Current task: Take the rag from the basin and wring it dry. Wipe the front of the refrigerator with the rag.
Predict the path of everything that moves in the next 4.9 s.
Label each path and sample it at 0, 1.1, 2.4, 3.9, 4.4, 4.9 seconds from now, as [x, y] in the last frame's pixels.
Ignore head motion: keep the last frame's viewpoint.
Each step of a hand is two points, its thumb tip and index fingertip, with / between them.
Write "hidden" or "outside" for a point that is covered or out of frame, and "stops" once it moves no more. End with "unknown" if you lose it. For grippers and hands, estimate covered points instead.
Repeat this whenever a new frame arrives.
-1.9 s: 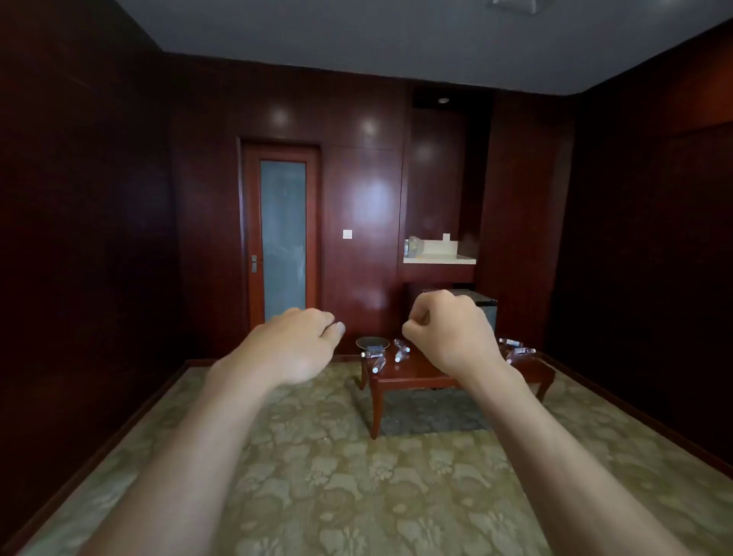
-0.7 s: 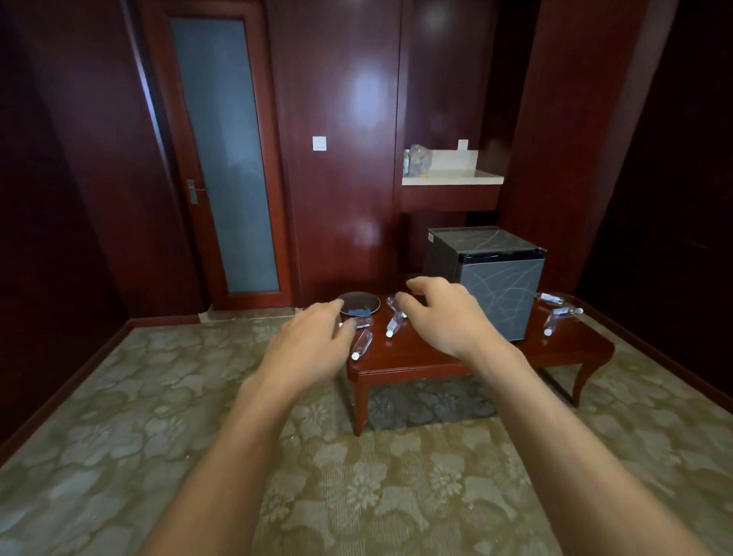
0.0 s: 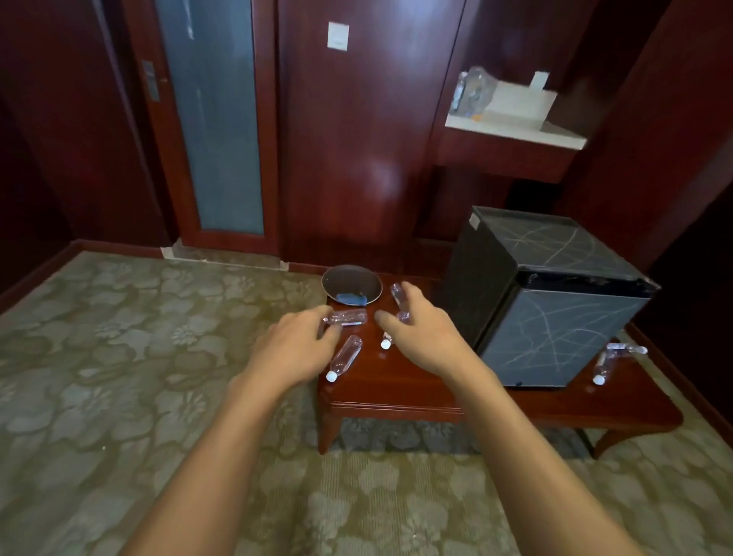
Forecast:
blue rag: [352, 299] [354, 289] [344, 314] [431, 301] [514, 331] [530, 338]
left hand: [338, 320]/[335, 308] [354, 262]/[350, 263] [348, 293]/[340, 291] [430, 270]/[427, 264] [532, 306]/[535, 307] [556, 310]/[559, 312]
right hand: [378, 309]/[403, 276] [372, 269]/[372, 272] [359, 290]/[360, 290] [455, 266]/[453, 276] [564, 298]/[558, 310] [581, 325]/[577, 323]

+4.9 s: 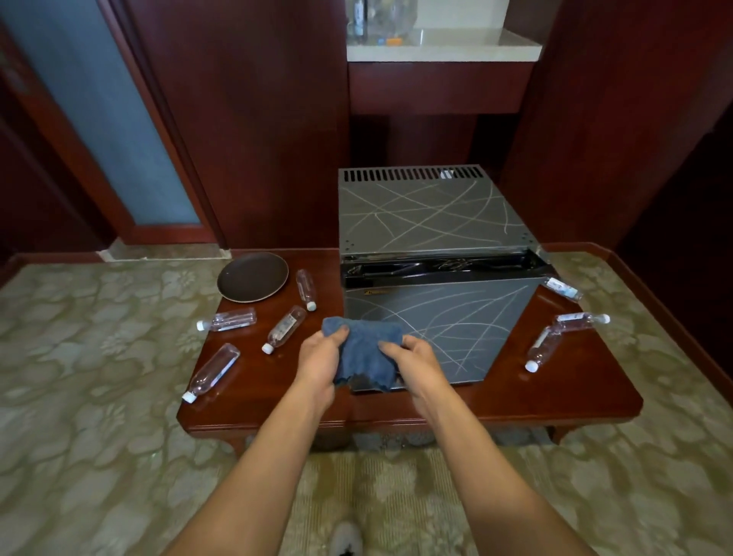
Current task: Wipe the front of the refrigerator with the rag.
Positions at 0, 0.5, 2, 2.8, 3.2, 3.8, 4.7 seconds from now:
blue rag: [363, 351] [364, 315] [383, 304] [409, 304] [386, 302] [409, 303] [485, 297]
left hand: [347, 327]/[351, 329] [345, 297]/[347, 297] [366, 293]/[367, 290] [392, 291]/[391, 292] [369, 294]/[372, 297] [392, 292]/[393, 305] [473, 288]/[459, 291]
right hand: [378, 345]/[377, 342] [375, 306]/[375, 307] [396, 295]/[392, 300] [425, 290]/[421, 291] [399, 293]/[401, 295] [424, 289]/[426, 300] [502, 286]/[502, 288]

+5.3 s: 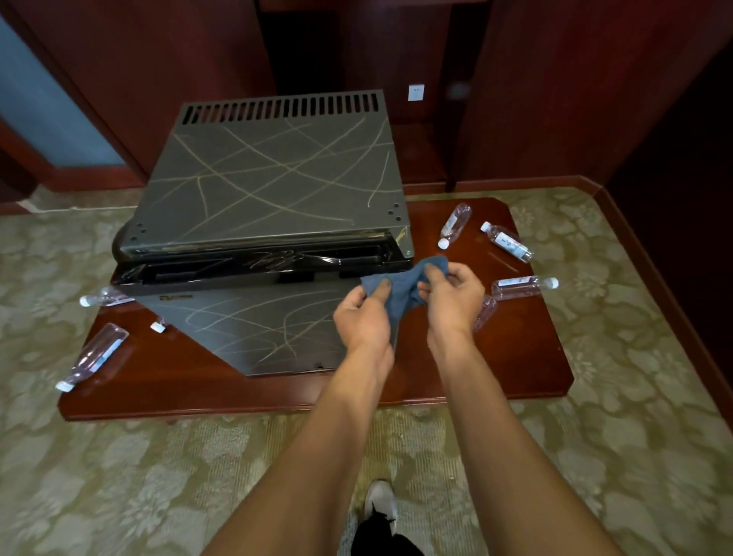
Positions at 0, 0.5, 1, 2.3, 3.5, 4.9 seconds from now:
blue rag: [403, 287] [364, 295] [328, 316] [211, 381] [284, 380] [329, 379]
left hand: [389, 286]/[389, 282] [350, 288]/[351, 284] [312, 307]/[312, 304] [199, 369]/[198, 371] [274, 374]/[272, 376] [319, 372]/[316, 373]
right hand: [429, 269]/[430, 268] [395, 281]/[397, 280] [355, 304]/[356, 304] [225, 375]/[227, 380] [295, 375]/[294, 376] [342, 370]/[341, 374]

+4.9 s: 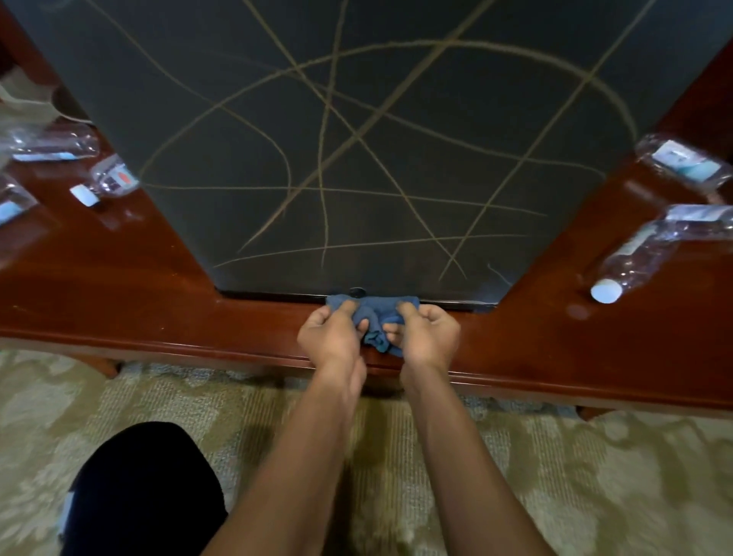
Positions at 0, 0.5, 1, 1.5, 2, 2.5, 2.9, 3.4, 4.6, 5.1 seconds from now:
blue rag: [376, 318] [388, 320] [475, 321] [471, 321] [392, 321] [252, 294] [198, 245] outside outside outside
left hand: [357, 304]/[352, 303] [366, 307]/[368, 302] [456, 308]/[449, 303] [454, 308]/[444, 303] [370, 309]/[370, 304] [228, 282]/[225, 280] [158, 220]/[159, 219] outside outside outside
right hand: [400, 306]/[400, 310] [412, 305]/[414, 314] [504, 306]/[511, 316] [495, 309]/[501, 315] [415, 307]/[418, 315] [278, 289]/[280, 293] [232, 211]/[233, 228] outside outside outside

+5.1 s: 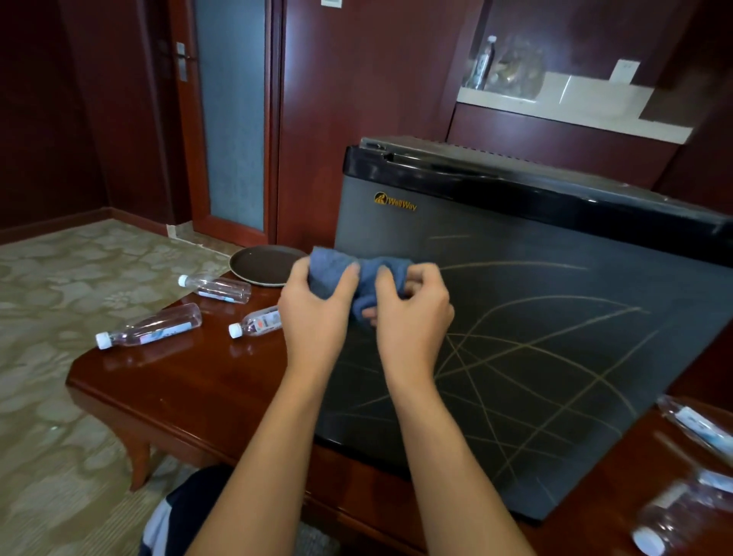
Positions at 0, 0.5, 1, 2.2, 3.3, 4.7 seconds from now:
blue rag: [360, 281] [352, 288] [365, 269] [329, 422] [375, 470] [474, 513]
left hand: [354, 264]/[334, 260] [350, 285]/[337, 301] [358, 247]/[334, 269] [319, 407]/[311, 408] [366, 451]/[363, 457] [465, 489]/[468, 495]
right hand: [383, 266]/[393, 279] [371, 285]/[384, 293] [385, 254]/[396, 267] [346, 418]/[352, 427] [394, 471]/[398, 472] [502, 510]/[509, 514]

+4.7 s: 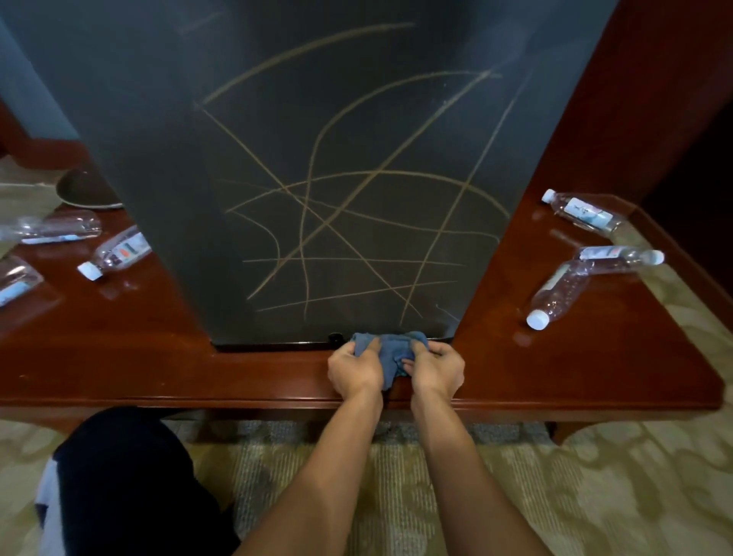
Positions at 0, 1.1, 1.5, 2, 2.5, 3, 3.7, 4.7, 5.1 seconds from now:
blue rag: [391, 354] [365, 336] [277, 349] [233, 263] [228, 261] [217, 222] [226, 133] [253, 116] [282, 161]
left hand: [379, 339]/[380, 343] [342, 328]/[344, 328] [256, 343]/[259, 342] [211, 256]/[210, 262] [204, 251]/[204, 263] [186, 208]/[191, 231] [187, 105]/[190, 145] [223, 82]/[209, 139] [269, 156]/[250, 193]
right hand: [416, 342]/[421, 344] [387, 326]/[393, 329] [300, 344]/[303, 345] [263, 243]/[267, 250] [263, 244]/[265, 249] [257, 190]/[260, 205] [273, 103]/[284, 124] [304, 85]/[316, 105] [321, 146]/[338, 162]

